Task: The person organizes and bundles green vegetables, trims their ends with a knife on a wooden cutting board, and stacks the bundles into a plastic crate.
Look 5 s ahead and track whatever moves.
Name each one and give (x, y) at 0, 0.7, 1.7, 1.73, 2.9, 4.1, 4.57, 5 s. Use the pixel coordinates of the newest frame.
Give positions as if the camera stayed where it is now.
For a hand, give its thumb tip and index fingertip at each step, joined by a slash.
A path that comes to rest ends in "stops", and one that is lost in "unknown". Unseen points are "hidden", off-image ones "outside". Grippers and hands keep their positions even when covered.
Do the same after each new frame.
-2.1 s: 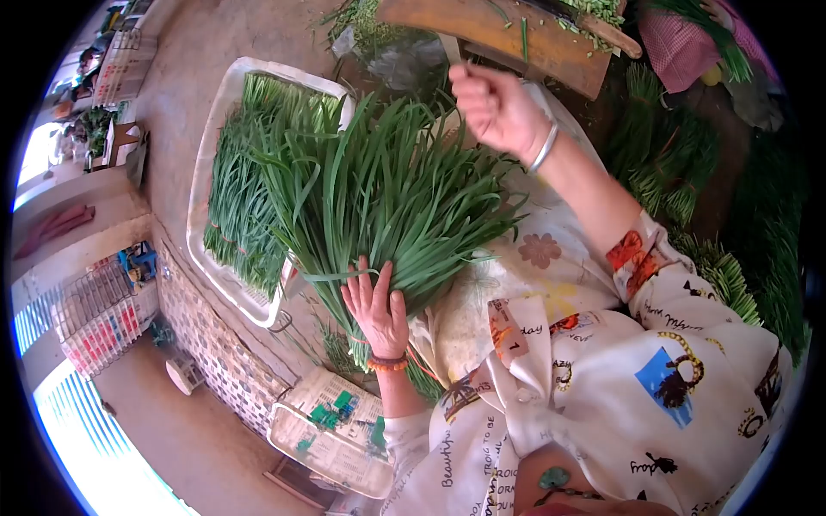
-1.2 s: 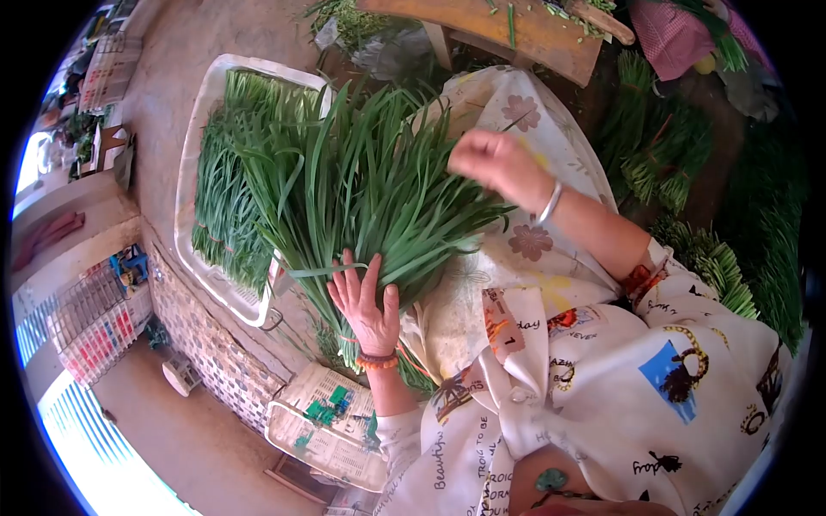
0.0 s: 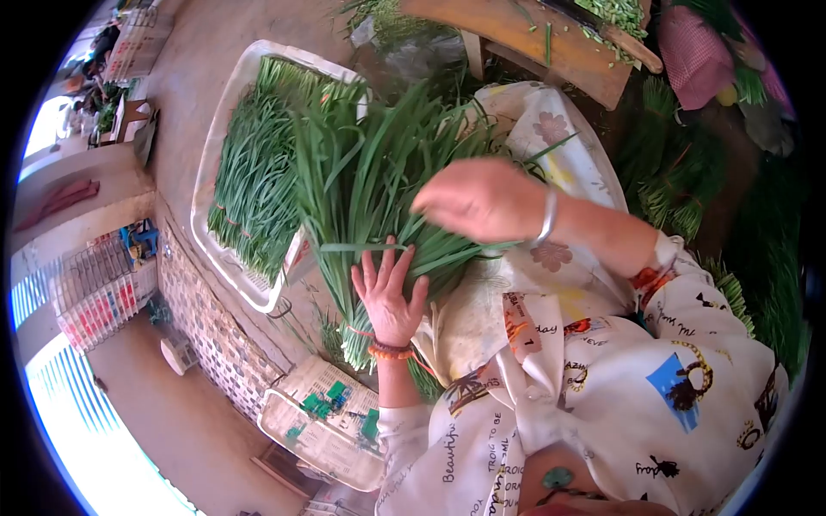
bundle of green chives with red tie: (374, 213) (390, 239) (395, 232) (392, 226) (446, 217) (366, 234) (385, 240) (408, 233)
left hand: (425, 279)/(408, 250) (367, 279)/(354, 265) (373, 271)/(356, 265) (369, 270)/(357, 265) (424, 303)/(389, 274) (346, 276)/(343, 263) (364, 271)/(356, 259) (402, 320)/(368, 281)
right hand: (438, 216)/(430, 200) (441, 260)/(405, 240) (426, 192)/(434, 203) (416, 245)/(416, 240) (450, 214)/(439, 233) (401, 302)/(360, 264) (441, 142)/(444, 122) (395, 345)/(322, 344)

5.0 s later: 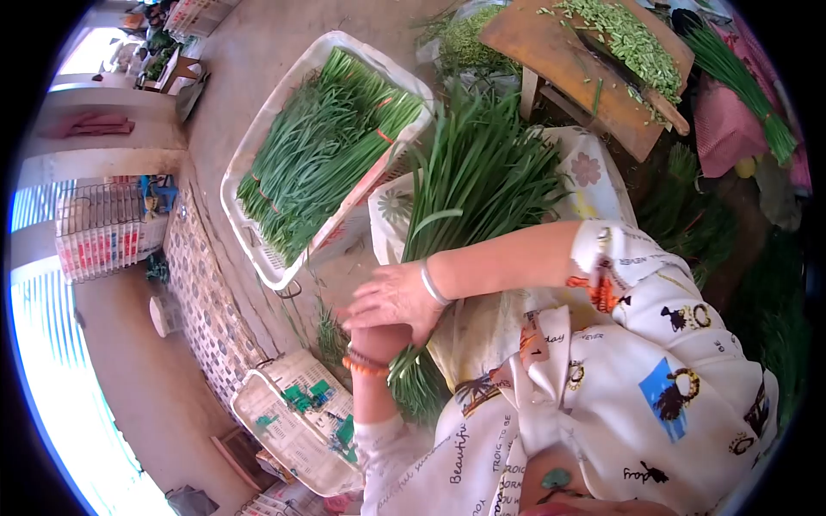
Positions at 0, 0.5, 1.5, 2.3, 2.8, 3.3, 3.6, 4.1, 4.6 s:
bundle of green chives with red tie: (452, 232) (448, 253) (215, 215) (335, 104) (337, 116) (331, 129) (339, 141) (327, 145) (327, 144)
left hand: (424, 314)/(400, 271) (385, 373)/(349, 351) (219, 218)/(156, 230) (360, 139)/(344, 98) (364, 145)/(350, 112) (336, 173)/(319, 139) (342, 185)/(330, 154) (354, 170)/(346, 140) (312, 212)/(322, 191)
right hand: (417, 334)/(348, 316) (437, 282)/(385, 220) (412, 218)/(381, 167) (386, 131)/(382, 127) (369, 119)/(347, 104) (378, 122)/(355, 104) (384, 131)/(368, 117) (381, 129)/(365, 112) (381, 130)/(362, 112)

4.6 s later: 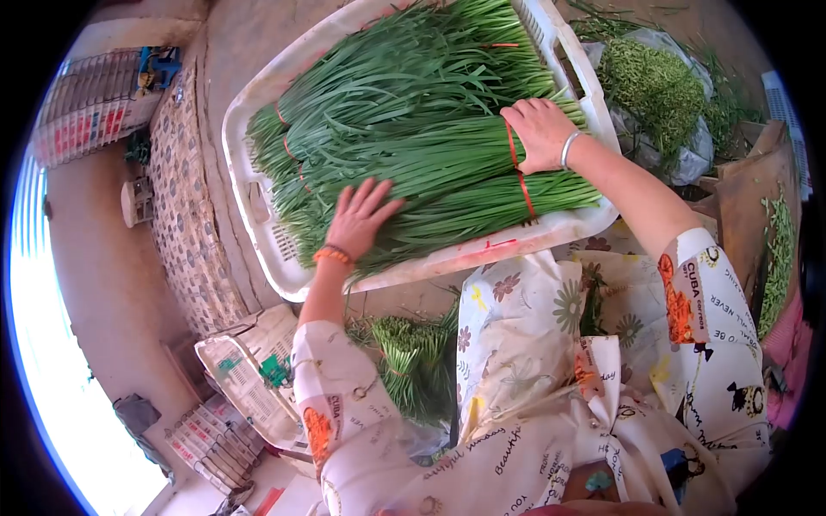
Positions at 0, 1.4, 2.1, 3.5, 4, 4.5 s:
left hand: (370, 220)/(395, 197) (324, 183)/(326, 185) (388, 184)/(390, 188) (447, 187)/(442, 173) (398, 218)/(363, 195) (349, 225)/(345, 220)
right hand: (524, 161)/(512, 116) (525, 162)/(510, 112) (523, 158)/(508, 110) (662, 378)/(688, 359) (663, 389)/(688, 373) unknown

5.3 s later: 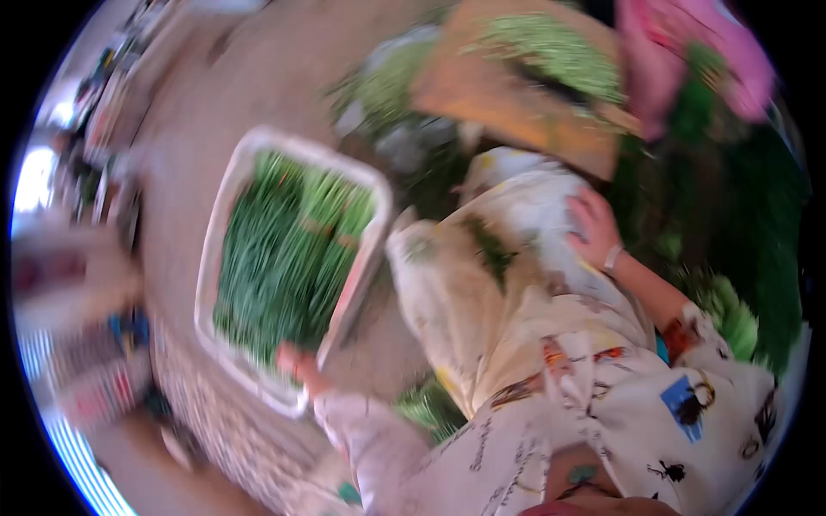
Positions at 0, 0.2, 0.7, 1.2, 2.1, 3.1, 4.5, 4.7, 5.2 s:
bundle of green chives with red tie: hidden hidden (723, 367) (719, 372) (756, 333) (441, 92) (441, 85) (423, 84) (418, 78)
knife with wooden handle: (581, 99) (581, 99) (581, 99) (581, 99) (581, 99) (565, 93) (569, 91) (567, 97) (557, 86)
left hand: (303, 341)/(288, 337) (299, 287)/(293, 280) (405, 234)/(398, 229) (384, 207)/(381, 211) (424, 224)/(413, 217) (470, 97)/(474, 79) (523, 87)/(513, 24) (512, 76)/(490, 36) (517, 72)/(490, 38)
right hand: (574, 235)/(574, 199) (585, 232)/(584, 198) (747, 311)/(748, 310) (716, 361)/(715, 385) (746, 348)/(740, 342) (611, 98)/(610, 85) (614, 151)/(616, 130) (618, 143)/(619, 120) (604, 125)/(605, 106)

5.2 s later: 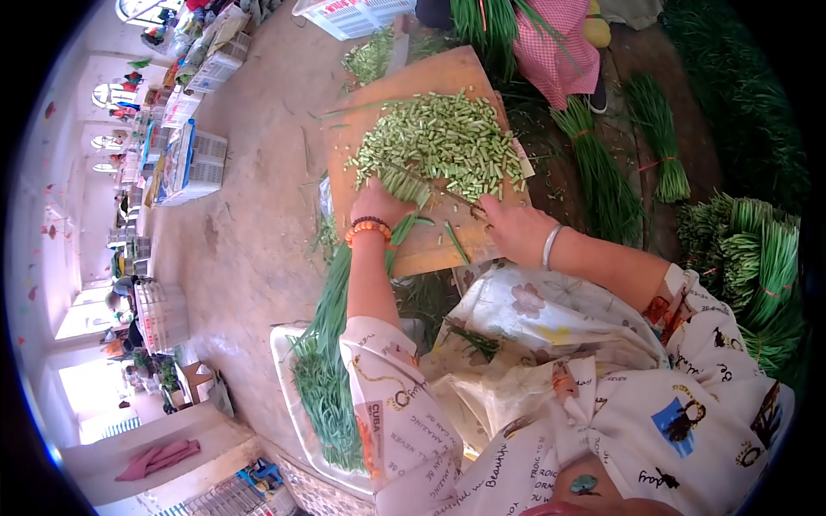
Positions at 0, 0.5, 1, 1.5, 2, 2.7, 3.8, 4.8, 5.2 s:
bundle of green chives with red tie: (346, 264) (347, 263) (351, 256) (361, 254) (362, 271) (386, 387) (411, 502) (401, 497) (396, 488)
knife with wooden handle: (452, 196) (446, 188) (432, 184) (436, 196) (425, 171) (428, 190) stops
left hand: (413, 210)/(376, 186) (414, 206)/(380, 186) (415, 206)/(384, 188) (418, 206)/(385, 186) (413, 215)/(379, 192) (469, 498)/(452, 487) outside/(400, 493) (409, 512)/(399, 497) (403, 510)/(398, 496)
right hand: (498, 231)/(492, 206) (488, 226)/(493, 209) (457, 210)/(463, 196) (466, 225)/(457, 209) (450, 199)/(452, 180) (400, 371)/(380, 395) (416, 446)/(416, 441) (515, 439)/(503, 442) (507, 419)/(514, 410)

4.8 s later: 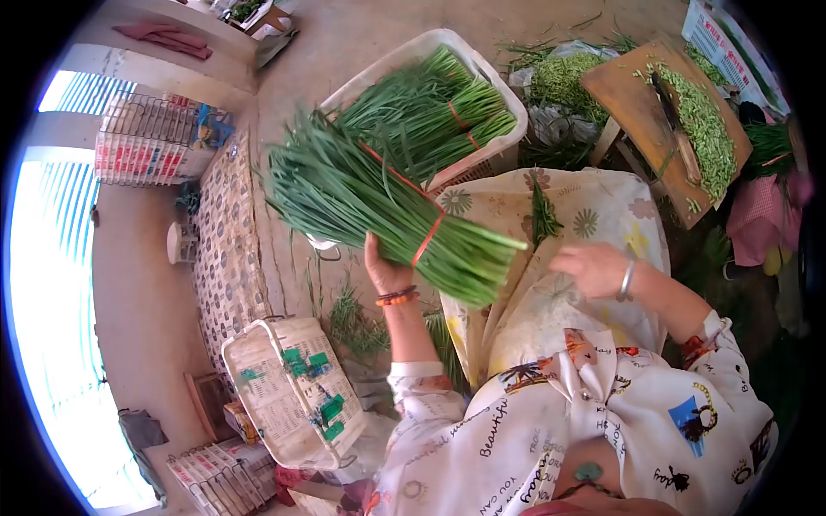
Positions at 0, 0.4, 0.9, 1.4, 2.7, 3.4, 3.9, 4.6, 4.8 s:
bundle of green chives with red tie: (385, 213) (393, 201) (462, 202) (470, 207) (533, 239) (478, 215) (483, 223) (478, 227) (474, 224)
left hand: (368, 235)/(378, 212) (367, 225)/(373, 212) (433, 241)/(435, 223) (448, 240)/(448, 220) (488, 256)/(485, 233) (443, 234)/(439, 216) (442, 233)/(440, 214) (445, 236)/(442, 217) (438, 234)/(436, 217)
right hand: (571, 288)/(558, 278) (589, 264)/(593, 268) (530, 150)/(519, 141) (516, 155)/(517, 149) (591, 265)/(578, 260) (489, 257)/(472, 215) (502, 229)/(502, 203) (540, 132)/(542, 142) (619, 133)/(609, 135)

